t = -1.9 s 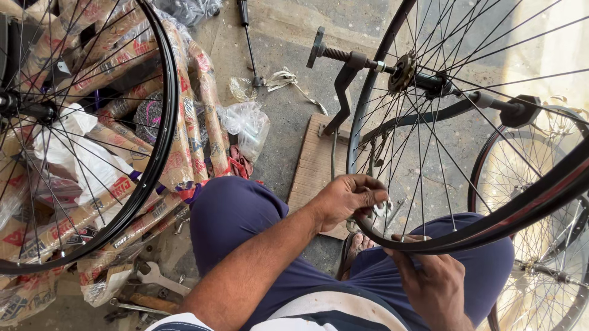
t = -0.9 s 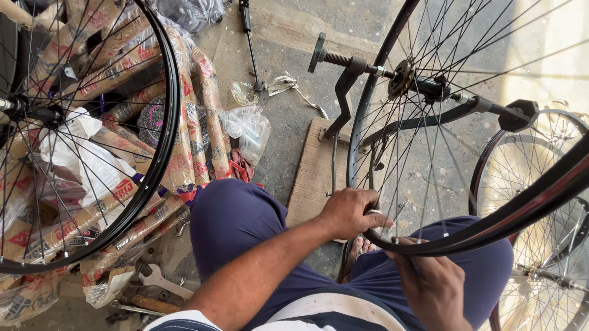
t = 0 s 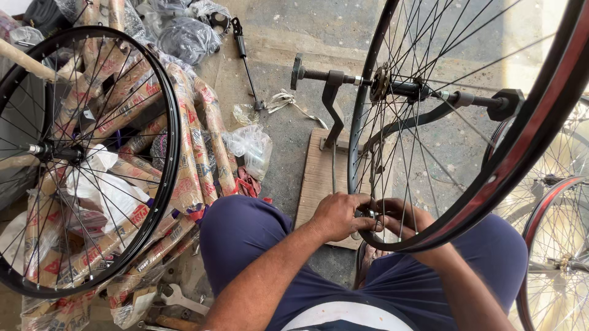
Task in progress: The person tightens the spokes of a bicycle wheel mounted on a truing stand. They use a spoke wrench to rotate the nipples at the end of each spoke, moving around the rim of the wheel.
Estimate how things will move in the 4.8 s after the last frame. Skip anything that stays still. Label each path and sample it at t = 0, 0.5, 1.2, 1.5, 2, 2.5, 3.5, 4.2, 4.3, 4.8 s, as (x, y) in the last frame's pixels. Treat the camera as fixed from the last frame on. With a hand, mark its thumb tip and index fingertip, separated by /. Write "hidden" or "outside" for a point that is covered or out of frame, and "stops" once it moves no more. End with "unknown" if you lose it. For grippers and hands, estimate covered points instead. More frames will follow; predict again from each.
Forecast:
black bicycle wheel with sprocket and red rim tape: (403, 89) (412, 88) (418, 85) (415, 86) (414, 86) (416, 87) (420, 85) (409, 89) stops
small round silver spoke wrench: (375, 219) (393, 199) (381, 211) (377, 221) (384, 221) (387, 224) (380, 212) (410, 227) (400, 222) (376, 210)
left hand: (382, 231)/(368, 210) (370, 187)/(365, 173) (386, 199)/(384, 194) (387, 212)/(391, 206) (388, 231)/(395, 221) (391, 201)/(378, 177) (394, 224)/(375, 209) (403, 224)/(420, 223) (405, 232)/(412, 226) (384, 222)/(378, 209)
right hand: (382, 219)/(376, 205) (392, 204)/(395, 189) (376, 221)/(382, 208) (393, 232)/(388, 220) (402, 223)/(402, 216) (391, 229)/(388, 215) (390, 245)/(391, 232) (436, 245)/(435, 236) (419, 251)/(421, 242) (412, 254)/(413, 243)

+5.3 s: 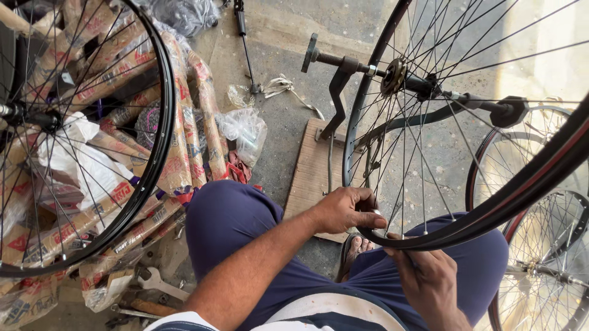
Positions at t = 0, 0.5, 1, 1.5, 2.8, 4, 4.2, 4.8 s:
black bicycle wheel with sprocket and red rim tape: (417, 85) (402, 87) (415, 87) (389, 88) (414, 86) (425, 83) stops
small round silver spoke wrench: (376, 215) (369, 214) (375, 200) (382, 186) (364, 207) (368, 200) (370, 200) (373, 209)
left hand: (385, 226)/(372, 218) (363, 195)/(352, 191) (402, 214)/(388, 203) (336, 248)/(340, 225) (382, 178)/(358, 145) (370, 182)/(372, 178) (372, 182)/(373, 177) (383, 205)/(366, 190)
right hand: (393, 247)/(394, 236) (368, 214)/(374, 207) (355, 198)/(358, 183) (396, 186)/(387, 176) (369, 209)/(365, 195) (375, 204)/(368, 192) (372, 209)/(369, 193) (368, 239)/(380, 227)

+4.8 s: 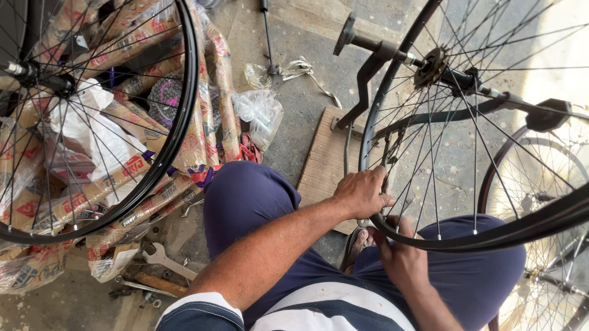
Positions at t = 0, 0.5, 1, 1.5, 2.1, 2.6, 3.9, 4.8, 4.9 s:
left hand: (394, 201)/(378, 184) (393, 176)/(376, 165) (393, 179)/(380, 151) (396, 181)/(381, 151) (398, 175)/(383, 154) (403, 180)/(386, 157) (407, 182)/(388, 165) (413, 185)/(396, 171) (408, 177)/(400, 171)
right hand: (376, 234)/(389, 222) (382, 200)/(382, 191) (391, 191)/(391, 181) (394, 212)/(397, 199) (377, 209)/(390, 211) (385, 206)/(393, 217) (389, 207)/(387, 197) (386, 213)/(389, 204) (393, 217)/(399, 210)

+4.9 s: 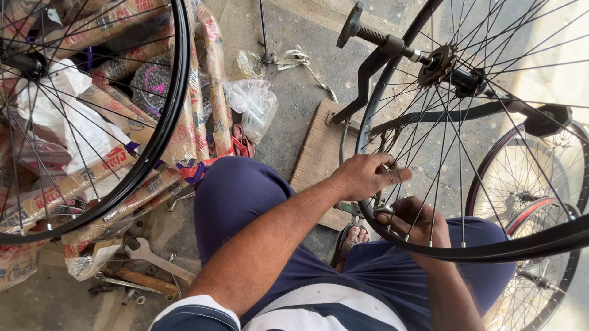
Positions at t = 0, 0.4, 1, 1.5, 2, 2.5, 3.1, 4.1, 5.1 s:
black bicycle wheel with sprocket and red rim tape: (462, 77) (459, 75) (454, 75) (448, 77) stops
small round silver spoke wrench: (384, 211) (382, 203) (386, 207) (373, 198) (381, 201) (377, 207) (387, 204) (378, 212) (372, 195)
left hand: (402, 175)/(393, 168) (395, 180)/(397, 177) (389, 221)/(385, 207) (380, 211)/(373, 186) (399, 191)/(379, 149) (399, 191)/(381, 150) (402, 196)/(381, 154) (405, 189)/(382, 162) (382, 178)/(382, 172)
right hand: (386, 215)/(391, 207) (384, 204)/(381, 191) (383, 238)/(383, 231) (383, 200)/(377, 192) (385, 199)/(383, 194) (378, 205)/(372, 195) (372, 206)/(381, 211) (379, 217)/(376, 205) (369, 205)/(374, 198)

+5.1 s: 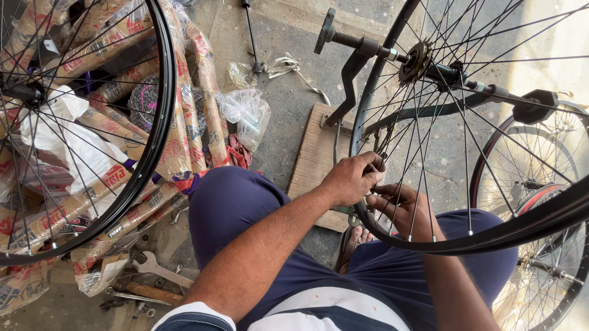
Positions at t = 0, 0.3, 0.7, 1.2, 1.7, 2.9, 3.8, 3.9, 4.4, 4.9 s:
black bicycle wheel with sprocket and red rim tape: (440, 73) (439, 72) (433, 70) (437, 72) (416, 74) (442, 72) (404, 74) stops
small round silver spoke wrench: (371, 194) (377, 202) (371, 198) (371, 182) (382, 176) stops
left hand: (380, 177)/(380, 170) (385, 210)/(378, 198) (379, 200)/(364, 179) (418, 244)/(403, 219) (341, 240)/(346, 220) (406, 270)/(395, 234) (309, 177)/(302, 180) (310, 182)/(308, 176) (311, 179)/(303, 179) (309, 182)/(303, 179)
right hand: (369, 204)/(374, 197) (382, 219)/(383, 208) (377, 226)/(376, 215) (368, 186)/(376, 177) (389, 177)/(393, 175) (389, 175)/(391, 174) stops

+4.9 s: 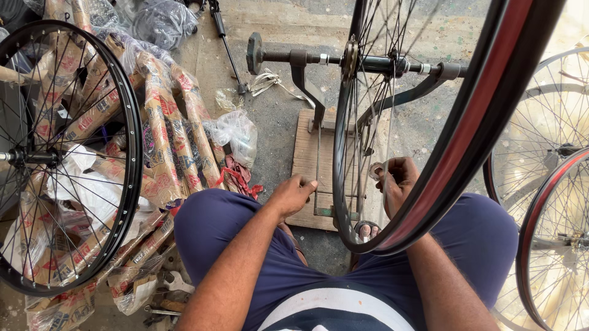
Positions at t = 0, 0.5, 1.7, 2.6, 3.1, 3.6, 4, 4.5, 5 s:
black bicycle wheel with sprocket and red rim tape: (377, 64) (377, 64) (375, 66) (381, 64) (413, 55) (415, 54) (409, 54) (410, 55) (418, 53)
small round silver spoke wrench: (376, 171) (374, 171) (373, 172) (367, 182) (371, 185) (379, 200) (375, 199) (372, 193) (377, 186)
left hand: (313, 187)/(309, 184) (319, 219)/(319, 200) (341, 236)/(338, 215) (350, 250)/(343, 223) (379, 185)/(376, 173) (380, 193)/(386, 189) (377, 211)/(379, 198) (385, 204)/(370, 179) (376, 165)/(361, 138)
right hand: (382, 169)/(385, 167) (380, 169)/(383, 165) (380, 171)/(382, 168) (371, 181)/(374, 170) (374, 198)/(372, 192) (374, 210)/(384, 197) (380, 228)/(383, 215) (384, 222)/(382, 209) (380, 190)/(380, 179)

